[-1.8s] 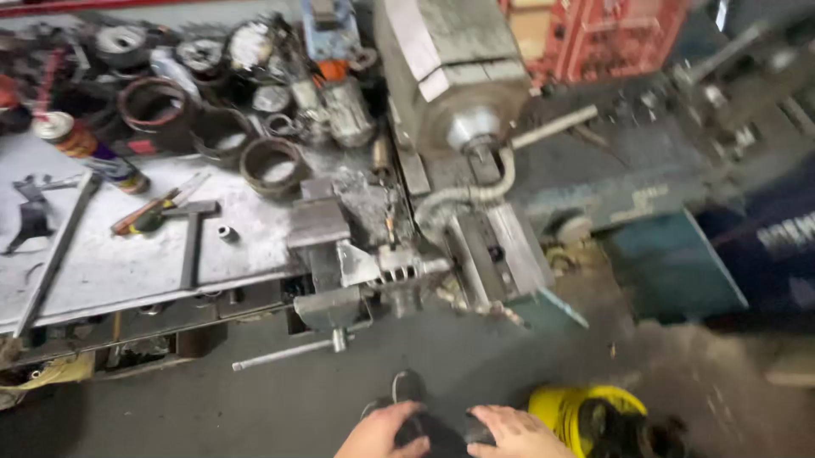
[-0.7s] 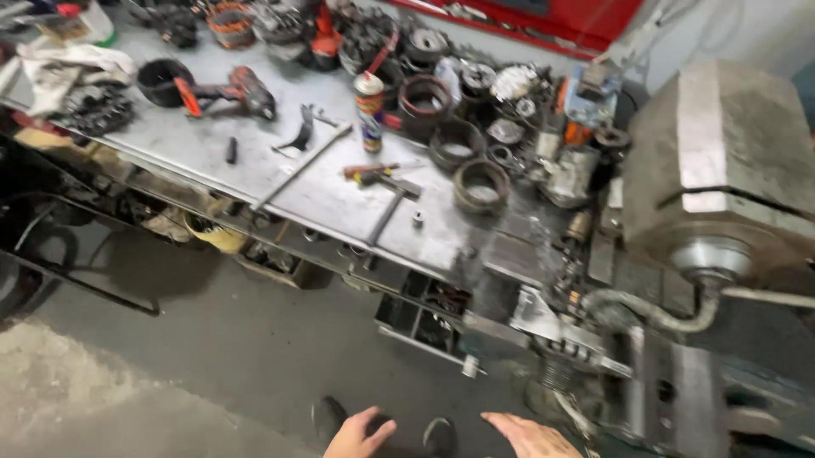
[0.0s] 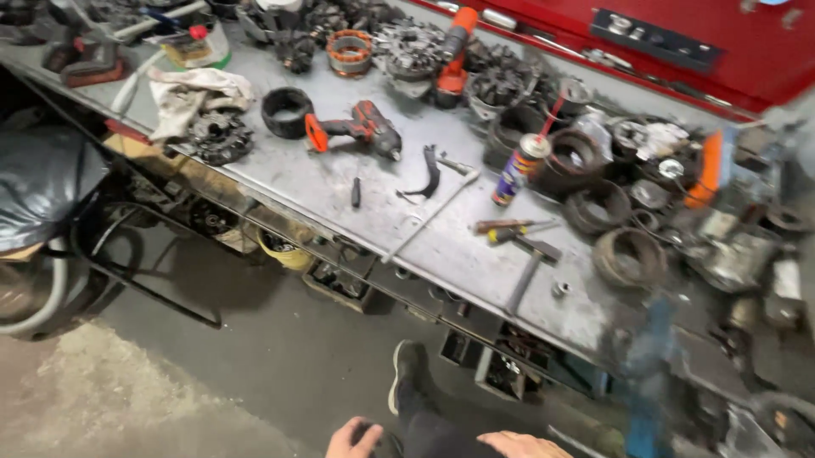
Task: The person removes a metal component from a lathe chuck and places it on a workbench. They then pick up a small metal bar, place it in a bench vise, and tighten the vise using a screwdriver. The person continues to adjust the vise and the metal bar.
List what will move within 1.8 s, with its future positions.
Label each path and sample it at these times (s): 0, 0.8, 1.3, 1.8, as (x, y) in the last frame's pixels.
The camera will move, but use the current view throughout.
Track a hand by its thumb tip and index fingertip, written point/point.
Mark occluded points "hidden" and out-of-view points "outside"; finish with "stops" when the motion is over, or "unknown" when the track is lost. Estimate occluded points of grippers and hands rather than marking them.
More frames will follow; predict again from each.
left hand: (377, 432)/(375, 429) (381, 280)/(383, 279) (351, 199)/(353, 194) (381, 183)/(365, 151)
right hand: (501, 452)/(483, 441) (455, 302)/(455, 280) (403, 281)/(415, 266) (386, 306)/(412, 303)

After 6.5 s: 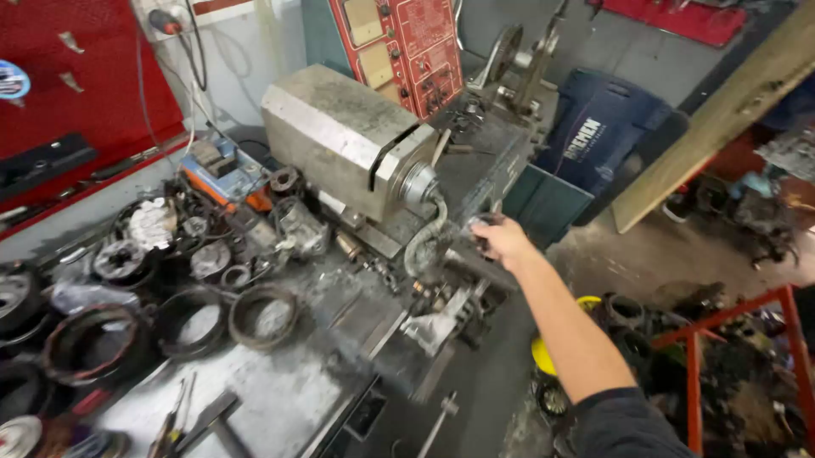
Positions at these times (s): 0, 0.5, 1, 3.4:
alternator housing with pulley: (451, 318) (451, 318) (451, 318) (501, 344)
bench vise with sliding handle: (388, 343) (388, 343) (388, 343) (450, 427)
right hand: (473, 227)/(481, 220) (433, 197)/(433, 203) (449, 192)/(442, 190) (529, 324)/(521, 310)

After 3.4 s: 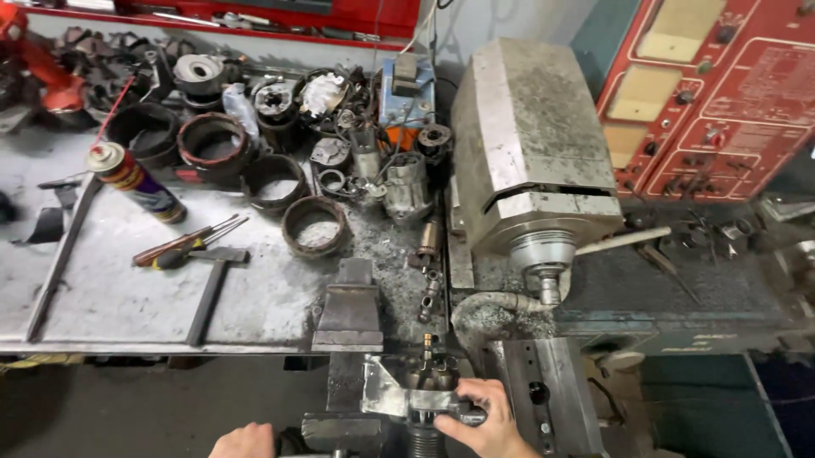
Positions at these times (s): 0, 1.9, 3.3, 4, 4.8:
alternator housing with pulley: (420, 398) (430, 442) (439, 394) (442, 408) outside
bench vise with sliding handle: (346, 369) (335, 412) hidden (348, 390) (386, 267)
left hand: (263, 442)/(259, 444) outside unknown
right hand: (440, 423)/(458, 410) (465, 457)/(463, 457) (486, 405)/(481, 401) (484, 415)/(480, 425) outside

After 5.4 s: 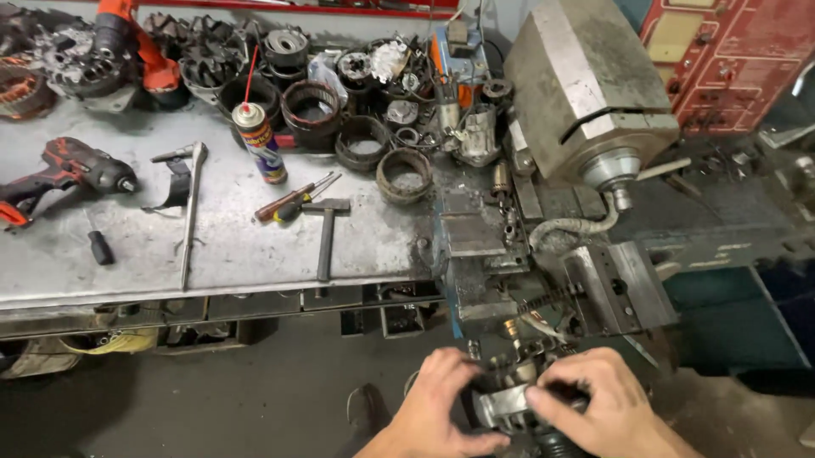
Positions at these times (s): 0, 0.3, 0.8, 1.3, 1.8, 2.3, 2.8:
alternator housing with pulley: (518, 401) (470, 359) (402, 264) (347, 223) (337, 218) (283, 198) (281, 204)
left hand: (500, 442)/(485, 372) (450, 395)/(441, 361) (375, 276)/(368, 271) (320, 241)/(314, 233) (312, 226)/(303, 217) (271, 205)/(264, 206) (259, 211)/(250, 219)
right hand: (534, 398)/(542, 398) (480, 341)/(489, 340) (407, 216)/(414, 239) (346, 172)/(354, 198) (363, 167)/(366, 181) (461, 199)/(451, 210) (517, 234)/(508, 241)

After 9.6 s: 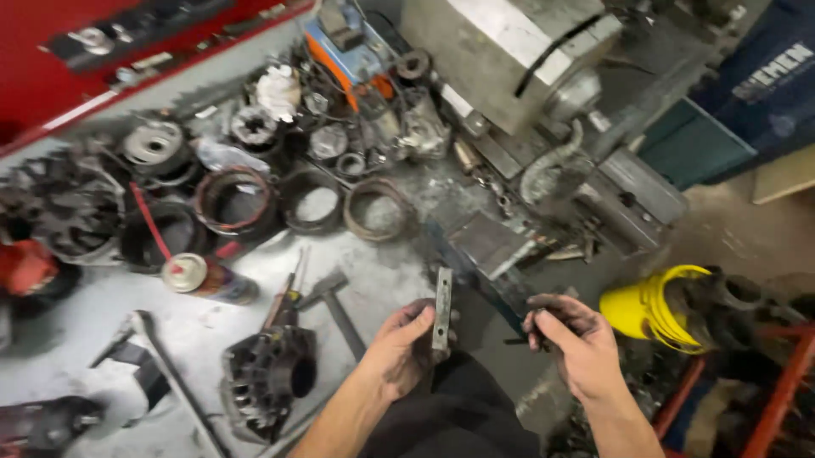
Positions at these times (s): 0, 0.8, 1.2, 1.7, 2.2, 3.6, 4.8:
small metal bar with holes: (442, 312) (562, 301) (570, 310) (560, 321) (555, 315) (550, 317) (551, 302)
left hand: (429, 310)/(444, 308) (569, 323)/(543, 320) (573, 320)/(556, 318) (566, 342)/(544, 324) (546, 326)/(534, 323) (541, 335)/(530, 327) (547, 310)/(547, 297)
right hand: (546, 317)/(535, 303) (591, 302)/(581, 275) (574, 304)/(565, 282) (585, 316)/(568, 287) (575, 308)/(565, 281) (568, 300)/(561, 290) (574, 295)/(565, 287)

